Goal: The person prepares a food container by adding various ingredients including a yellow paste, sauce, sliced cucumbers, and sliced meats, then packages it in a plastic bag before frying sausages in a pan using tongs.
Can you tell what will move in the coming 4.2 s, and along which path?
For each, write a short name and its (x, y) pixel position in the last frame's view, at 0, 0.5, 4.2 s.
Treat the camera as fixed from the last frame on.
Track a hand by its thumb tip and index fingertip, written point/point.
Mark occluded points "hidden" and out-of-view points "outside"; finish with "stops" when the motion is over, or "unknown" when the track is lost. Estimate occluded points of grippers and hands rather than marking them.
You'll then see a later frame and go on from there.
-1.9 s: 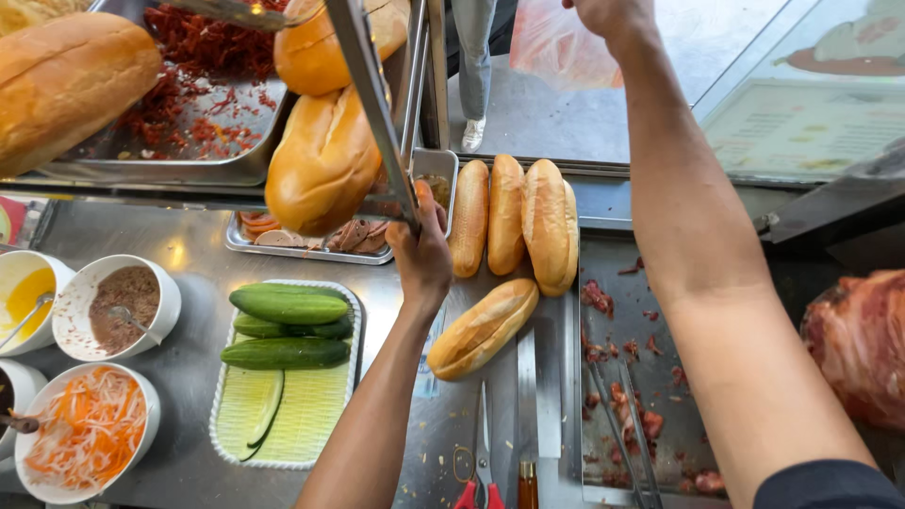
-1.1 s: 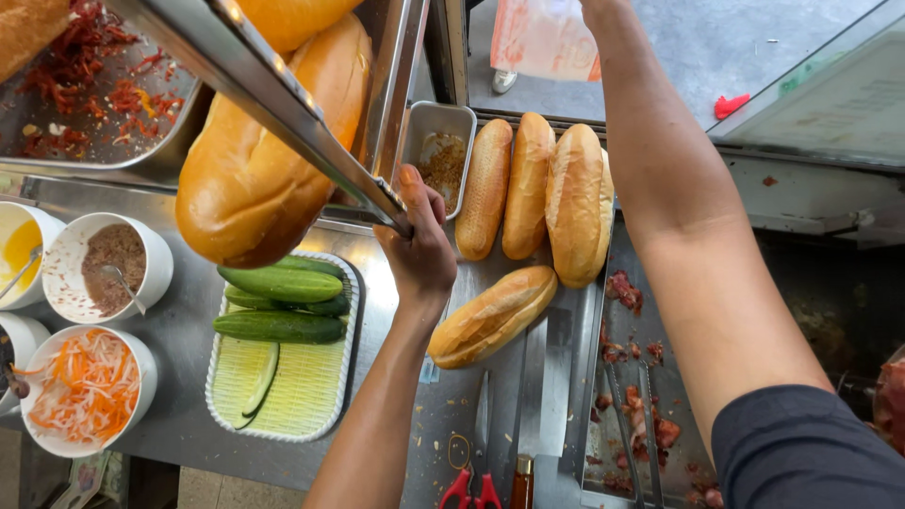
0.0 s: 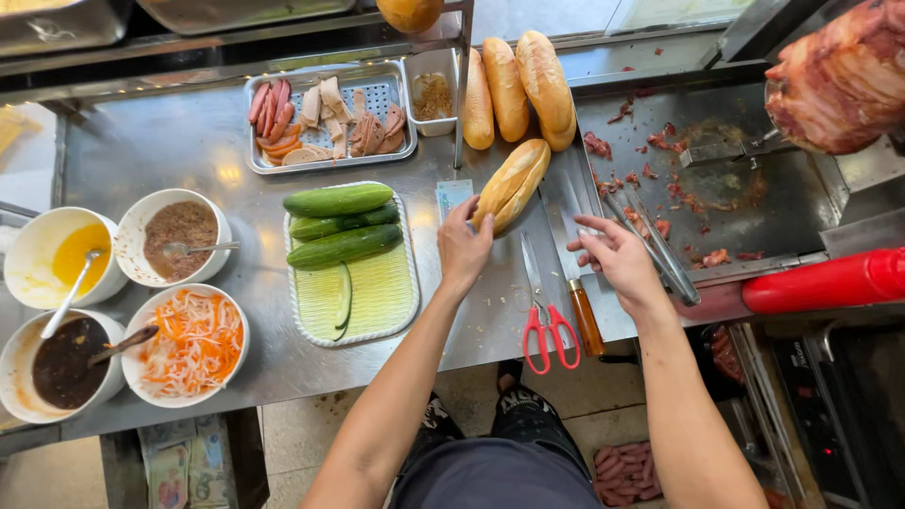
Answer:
slit baguette: (511, 187) (548, 177) (548, 177)
left hand: (488, 213)/(473, 191) (601, 259)/(603, 257) unknown
right hand: (583, 235)/(576, 218) (696, 306)/(692, 285) outside

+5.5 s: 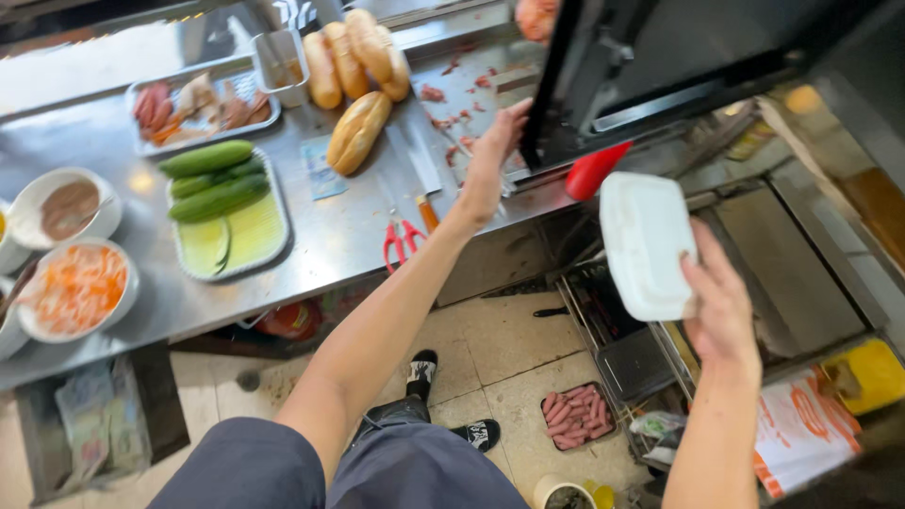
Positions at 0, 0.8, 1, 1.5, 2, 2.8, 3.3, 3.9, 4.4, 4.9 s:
white foam clamshell box of yellow sticky rice: (649, 246) (189, 279) (126, 263) (55, 273) outside outside outside outside outside outside
long metal pâté spoon: (93, 211) (93, 211) (93, 211) (87, 214) (80, 218) (72, 222) (83, 204) outside outside outside
left hand: (501, 114)/(531, 97) (172, 264)/(208, 241) (51, 286)/(99, 247) outside/(25, 270) outside outside outside outside outside outside
right hand: (691, 254)/(695, 218) (217, 338)/(196, 260) (184, 265)/(186, 255) (79, 213)/(104, 239) (76, 216)/(77, 194) (58, 216)/(66, 218) (77, 187)/(75, 196) outside outside outside

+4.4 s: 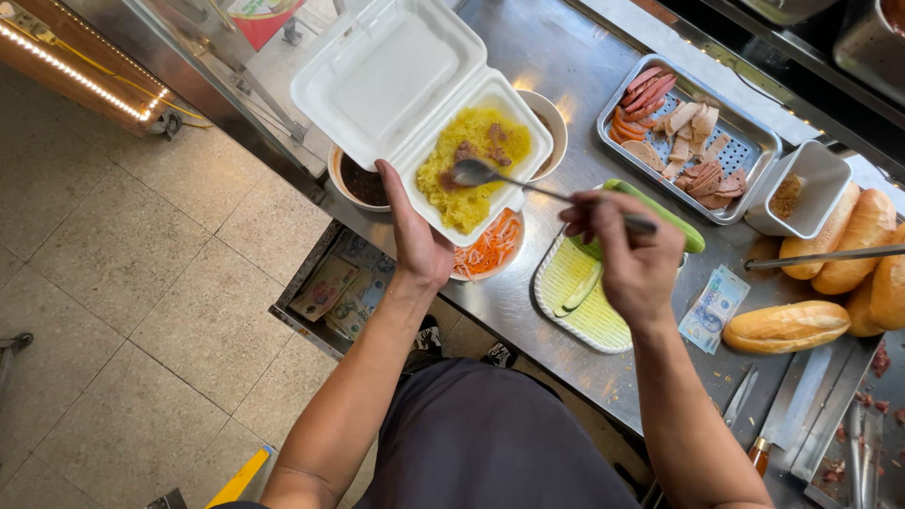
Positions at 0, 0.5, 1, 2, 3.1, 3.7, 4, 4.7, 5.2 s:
white foam clamshell box of yellow sticky rice: (445, 134) (452, 140) (471, 173) (813, 477) outside outside outside (776, 409) (780, 415)
long metal pâté spoon: (549, 194) (551, 183) (566, 167) hidden hidden hidden hidden (574, 184) (574, 184)
left hand: (377, 170)/(422, 136) (381, 174)/(427, 143) (387, 182)/(429, 155) (820, 432)/(827, 448) outside outside (870, 479)/(873, 483) (759, 376)/(777, 391) (757, 378)/(780, 402)
right hand: (608, 203)/(589, 194) (603, 186)/(583, 181) (580, 175)/(579, 162) outside outside outside outside outside outside

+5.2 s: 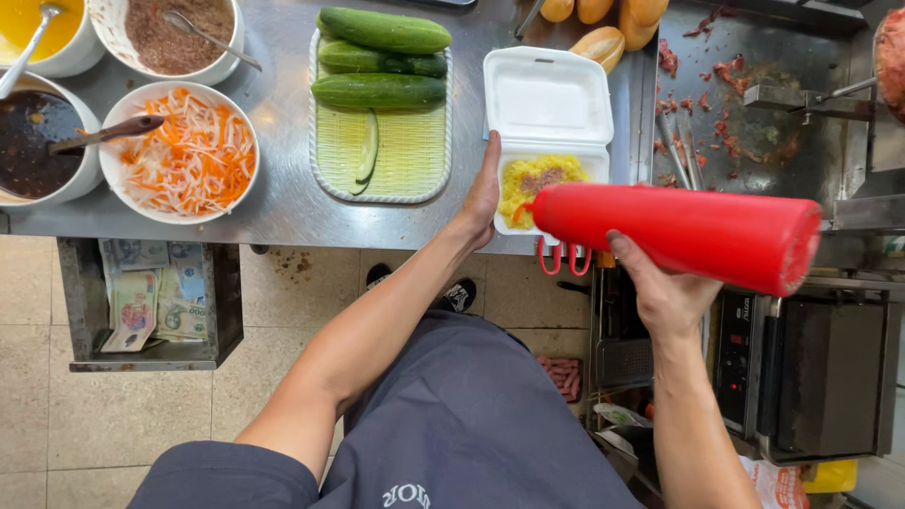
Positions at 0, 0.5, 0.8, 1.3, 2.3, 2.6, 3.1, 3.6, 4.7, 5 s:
white foam clamshell box of yellow sticky rice: (549, 156) (554, 155) (565, 152) (609, 155) (516, 156) (516, 156) (516, 156) (516, 156) (530, 160) (501, 145)
red squeeze bottle: (672, 230) (747, 234) (792, 236) (781, 237) (771, 254) stops
thin cucumber slice: (368, 150) (368, 150) (368, 150) (368, 150) (368, 150) (357, 145) (400, 128) (503, 185) (296, 147) (296, 147)
red-handled scissors: (563, 254) (563, 254) (563, 254) (563, 254) (563, 254) (550, 237) (594, 226) (550, 253) (562, 237) (538, 222)
left hand: (493, 132)/(542, 143) (491, 133)/(542, 140) (503, 128)/(555, 139) (543, 128)/(592, 137) (422, 146)/(413, 148) (352, 177)/(344, 175) (387, 151)/(388, 144) (505, 185)/(504, 189) (476, 151)/(468, 171) (443, 140)/(453, 153)
right hand: (622, 231)/(668, 201) (685, 222)/(761, 195) (733, 229)/(810, 210) (847, 250)/(804, 223) (599, 230)/(598, 222) (548, 263)/(567, 219) (575, 249)/(581, 232) (560, 258)/(530, 260) (569, 230)/(584, 206) (657, 187)/(689, 178)

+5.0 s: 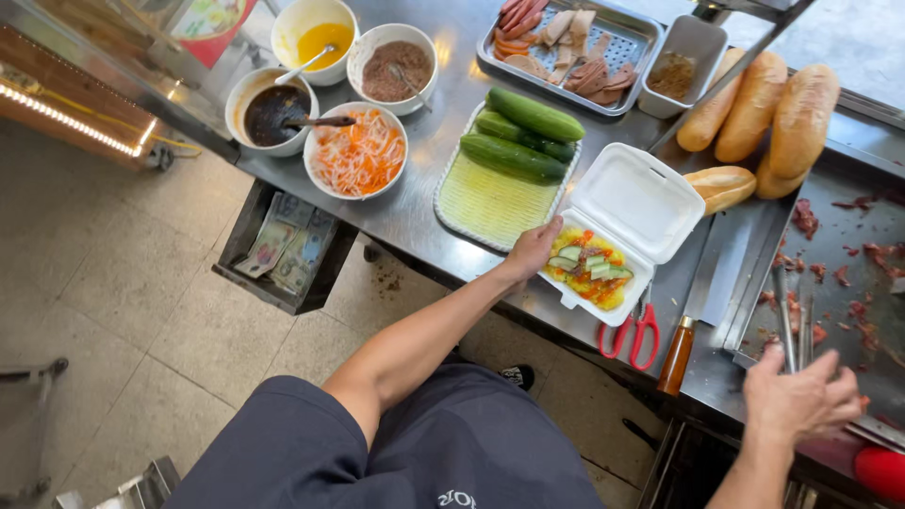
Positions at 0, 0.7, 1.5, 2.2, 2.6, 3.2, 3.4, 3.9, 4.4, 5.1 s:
white foam clamshell box of yellow sticky rice: (608, 245) (303, 213) (167, 210) (206, 189) (274, 149) (392, 88) (411, 76) (439, 67) stops
metal tongs: (793, 325) (476, 226) (161, 201) (114, 181) (206, 183) (527, 57) (559, 20) (568, 16) (564, 29) (518, 23)
bunch of pickled carrot and daikon shreds: hidden hidden (244, 172) (162, 146) (251, 168) (446, 112) stops
pale pork slice: hidden hidden hidden hidden hidden hidden hidden hidden (561, 50) (543, 43)
left hand: (558, 222)/(563, 238) (248, 233)/(302, 216) (130, 239)/(182, 213) (166, 212)/(224, 192) (223, 169)/(280, 154) (334, 112)/(381, 97) (355, 104)/(396, 86) (385, 96)/(425, 83) (389, 92)/(432, 82) (394, 92)/(434, 84)
right hand: (763, 348)/(806, 355) (536, 261)/(558, 232) (298, 215)/(310, 187) (254, 208)/(269, 168) (342, 223)/(361, 184) (564, 99)/(580, 77) (579, 66)/(593, 44) (583, 63)/(593, 53) (588, 86)/(606, 64) (571, 93)/(587, 80)

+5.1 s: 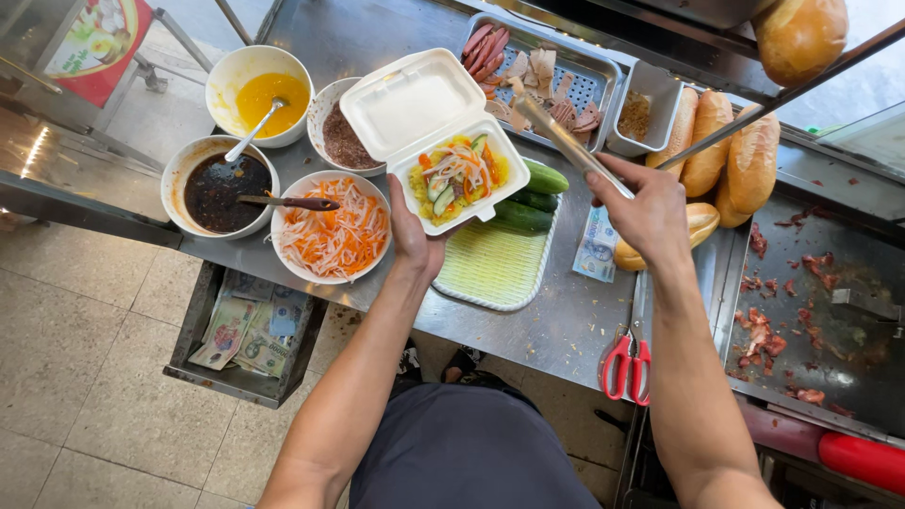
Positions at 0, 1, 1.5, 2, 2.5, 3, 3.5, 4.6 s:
white foam clamshell box of yellow sticky rice: (440, 151) (387, 153) (398, 160) (575, 278) (598, 295) stops
metal tongs: (568, 144) (503, 73) (519, 89) (698, 286) (771, 330) (592, 151) (548, 118) (782, 343)
pale pork slice: (519, 91) (569, 316) stops
pink sausage strip: hidden hidden (494, 52) (680, 238) (762, 278) (557, 129) (517, 105) (599, 209)
pink sausage strip: hidden hidden hidden (529, 121) (529, 121) (529, 121) (503, 110) (606, 217)
left hand: (389, 179)/(426, 159) (336, 191)/(370, 162) (345, 193)/(382, 169) (520, 271)/(548, 272) (559, 294)/(556, 298) (541, 291)/(538, 287) (505, 121)/(506, 106) (584, 202)/(585, 201)
right hand: (592, 179)/(600, 158) (507, 92)/(519, 80) (525, 108)/(535, 101) (703, 329)/(707, 315) (768, 384)/(769, 365) (600, 177)/(608, 156) (574, 140)/(568, 123) (764, 371)/(790, 377)

